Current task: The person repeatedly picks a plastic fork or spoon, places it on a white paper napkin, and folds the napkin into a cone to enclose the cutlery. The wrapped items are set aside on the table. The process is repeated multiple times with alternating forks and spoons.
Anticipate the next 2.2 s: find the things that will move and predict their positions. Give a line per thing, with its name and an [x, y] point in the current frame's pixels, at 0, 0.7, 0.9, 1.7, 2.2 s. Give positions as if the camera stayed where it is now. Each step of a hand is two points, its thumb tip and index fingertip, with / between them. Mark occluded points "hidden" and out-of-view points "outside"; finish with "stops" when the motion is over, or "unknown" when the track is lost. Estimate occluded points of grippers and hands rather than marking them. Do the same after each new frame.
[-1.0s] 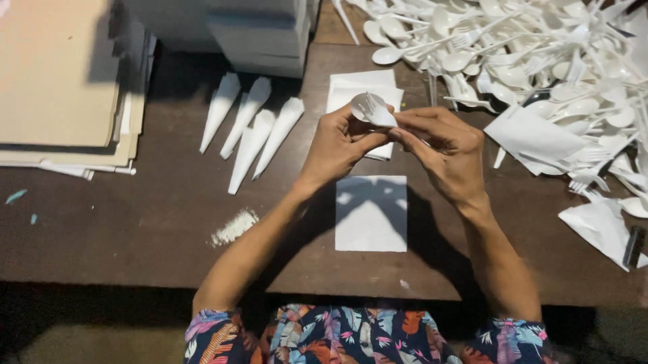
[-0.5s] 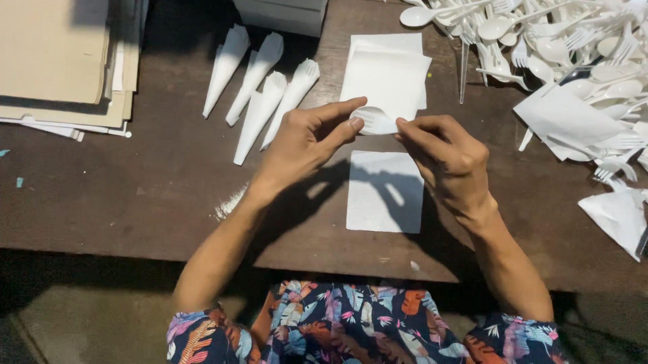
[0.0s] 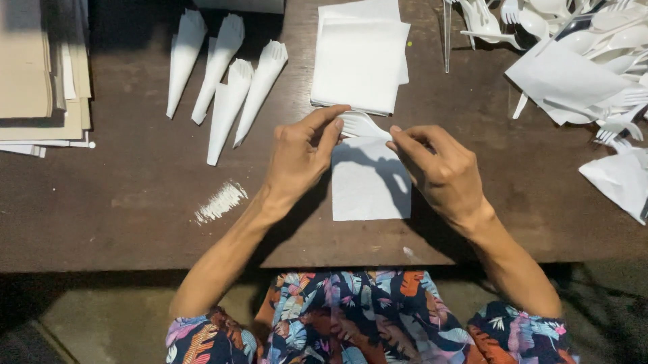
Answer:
white plastic fork and spoon pair: [383, 133] [386, 145] [384, 145] [367, 169] [371, 169]
left hand: [340, 122]/[351, 104] [354, 128]/[355, 112] [349, 124]/[351, 115] [341, 142]/[332, 126] [365, 176]/[370, 172]
right hand: [400, 142]/[392, 135] [394, 152]/[385, 151] [393, 156]/[386, 148] [373, 178]/[378, 175] [384, 173]/[386, 164]

